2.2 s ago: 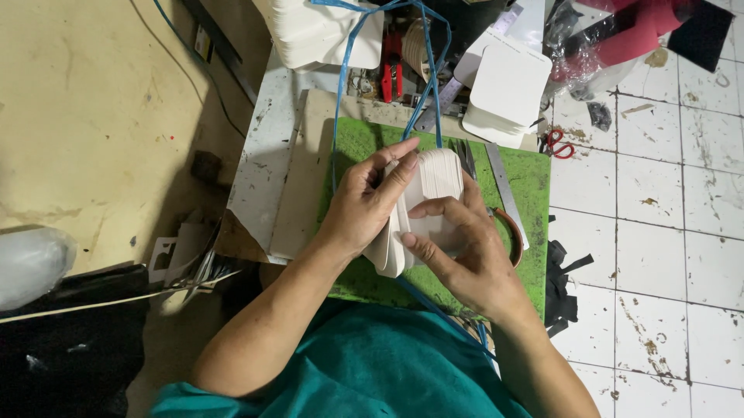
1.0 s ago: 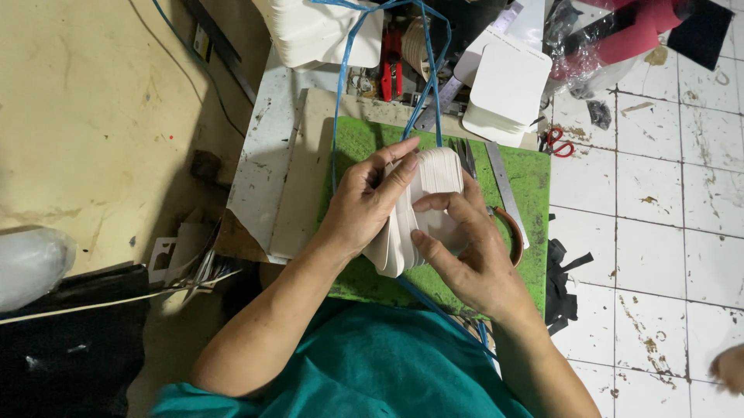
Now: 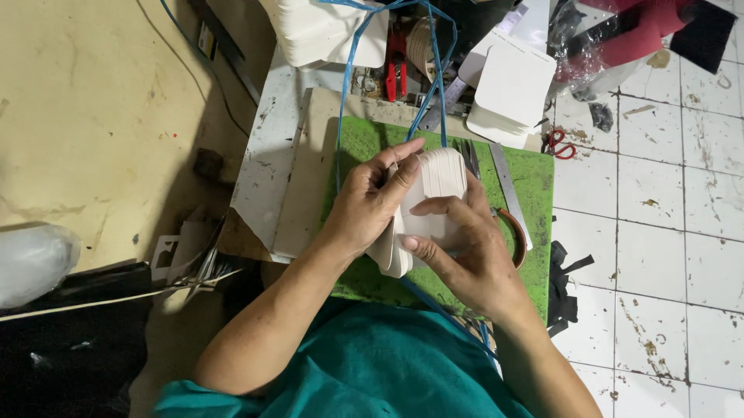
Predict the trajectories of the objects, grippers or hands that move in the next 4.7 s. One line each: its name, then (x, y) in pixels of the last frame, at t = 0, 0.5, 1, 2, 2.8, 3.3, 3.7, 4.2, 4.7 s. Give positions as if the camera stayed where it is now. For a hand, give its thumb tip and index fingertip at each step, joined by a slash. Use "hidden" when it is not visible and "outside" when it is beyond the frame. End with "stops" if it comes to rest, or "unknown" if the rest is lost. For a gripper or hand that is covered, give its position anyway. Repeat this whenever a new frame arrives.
narrow white card: hidden hidden hidden hidden hidden hidden (407, 266) (412, 313) (412, 313)
left hand: (413, 166)/(424, 140) (413, 165)/(424, 140) (413, 165)/(425, 139) (415, 167)/(425, 141) (419, 174)/(425, 141) (423, 176)/(426, 140) (424, 177)/(427, 143) (419, 178)/(420, 142) (416, 176)/(419, 140)
right hand: (407, 245)/(413, 213) (409, 243)/(413, 213) (409, 240)/(413, 212) (419, 238)/(413, 214) (419, 236)/(428, 189) (411, 233)/(425, 186) (399, 226)/(422, 184) (407, 227)/(424, 189) (413, 234)/(428, 189)

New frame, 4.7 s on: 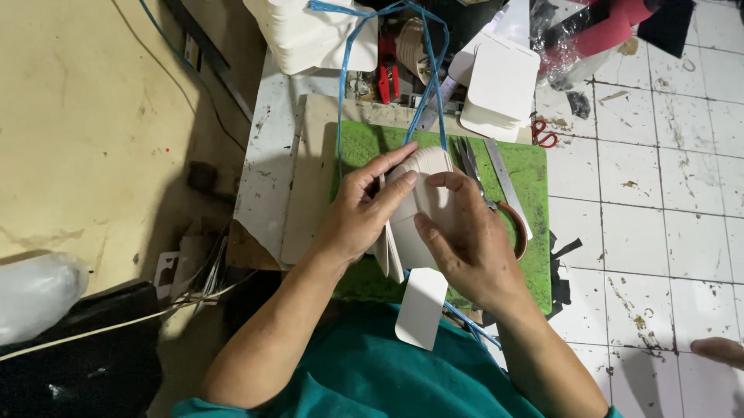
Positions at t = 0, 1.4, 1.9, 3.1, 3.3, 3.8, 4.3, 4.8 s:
stack of white rounded cards: (405, 214) (405, 218) (406, 217) (405, 220) (405, 220) (395, 234) (402, 232) (405, 225)
batch of white square cards: hidden hidden hidden hidden hidden (484, 198) (515, 166) (530, 64)
left hand: (415, 175)/(415, 139) (420, 181)/(421, 146) (417, 181)/(418, 147) (413, 184)/(421, 149) (412, 187)/(423, 150) (412, 192)/(425, 158) (393, 181)/(390, 204) (368, 171)/(391, 198)
right hand: (418, 232)/(429, 187) (423, 222)/(431, 191) (427, 222)/(433, 193) (431, 216)/(443, 181) (427, 220)/(447, 168) (455, 205)/(479, 144) (527, 166)/(547, 128) (561, 61)/(573, 57)

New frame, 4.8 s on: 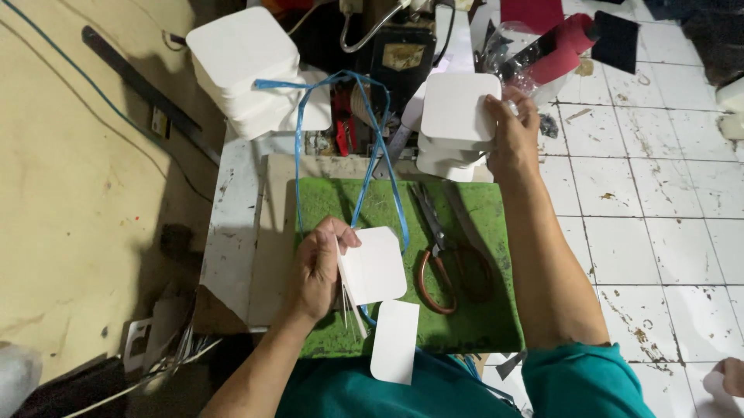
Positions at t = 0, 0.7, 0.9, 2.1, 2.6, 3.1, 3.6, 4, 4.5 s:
stack of white rounded cards: (366, 273) (359, 278) (349, 277) (352, 275) (347, 273) (345, 275) (342, 276) (346, 278) (347, 269)
batch of white square cards: (460, 108) (430, 120) stops
narrow white card: (395, 341) (395, 341) (395, 341) (395, 341) (395, 341) (401, 325) (365, 290) (355, 302) hidden
left hand: (321, 228)/(352, 247) (320, 230)/(339, 243) (290, 222)/(318, 235) (301, 237)/(328, 247) (299, 246)/(328, 255) (295, 241)/(326, 252) (288, 235)/(321, 248) (286, 242)/(317, 245) (289, 258)/(323, 255)
right hand: (494, 98)/(506, 91) (418, 238)/(424, 215) (393, 350)/(394, 285) (360, 324)/(389, 310) (356, 349)/(381, 306) (416, 373)/(397, 351) (377, 315)/(377, 296) (346, 333)/(341, 282) (361, 299)/(347, 274)

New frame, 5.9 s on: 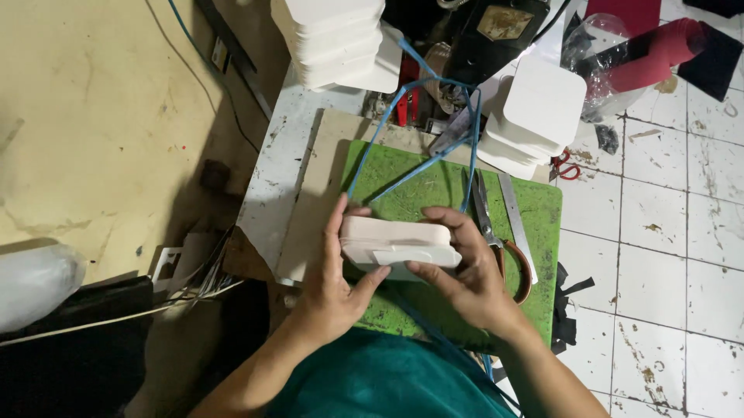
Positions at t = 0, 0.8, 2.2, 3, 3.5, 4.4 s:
left hand: (386, 270)/(340, 199) (389, 263)/(370, 211) (397, 265)/(367, 225) (394, 270)/(370, 222) (402, 271)/(375, 226) (391, 264)/(380, 230)
right hand: (414, 268)/(426, 217) (410, 263)/(437, 236) (410, 263)/(433, 218) (408, 215)/(415, 162) (399, 287)/(409, 227) (415, 273)/(422, 223)

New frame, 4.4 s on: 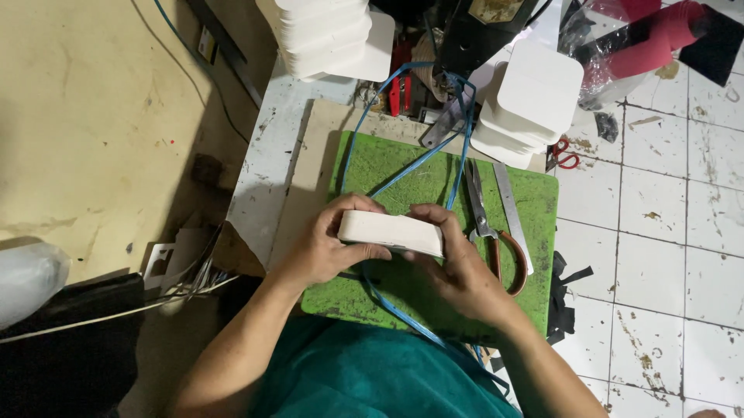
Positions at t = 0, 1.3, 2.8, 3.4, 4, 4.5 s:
stack of white rounded cards: (391, 233) (392, 225) (372, 224) (367, 233) (369, 262) (374, 266)
left hand: (387, 254)/(375, 220) (384, 246)/(381, 211) (365, 251)/(389, 204) (383, 247)/(374, 223) (370, 255)/(368, 222) (376, 255)/(370, 223)
right hand: (411, 263)/(418, 211) (440, 240)/(441, 234) (375, 252)/(387, 212) (358, 258)/(377, 222) (276, 11)/outside (296, 14)/outside

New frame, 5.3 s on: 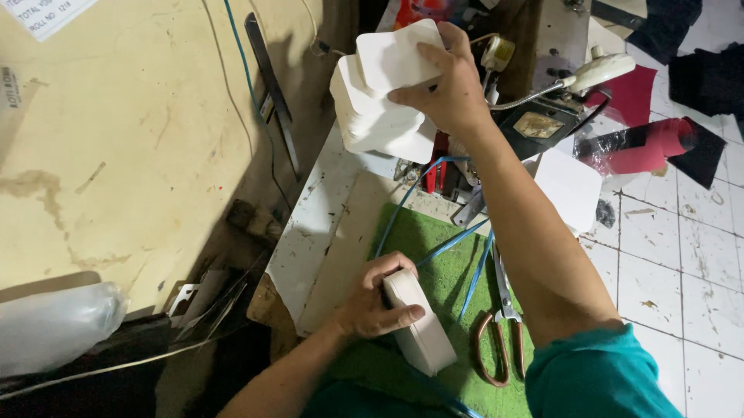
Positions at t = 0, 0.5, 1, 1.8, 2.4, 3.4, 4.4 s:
batch of white square cards: (399, 56) (407, 62) (405, 71) (407, 71) (414, 46) (413, 57) (465, 248)
right hand: (393, 97)/(421, 46) (407, 108)/(426, 56) (404, 111)/(424, 81) (404, 105)/(409, 67) (433, 61)/(438, 54) (438, 89)/(441, 71) (495, 253)/(481, 243)

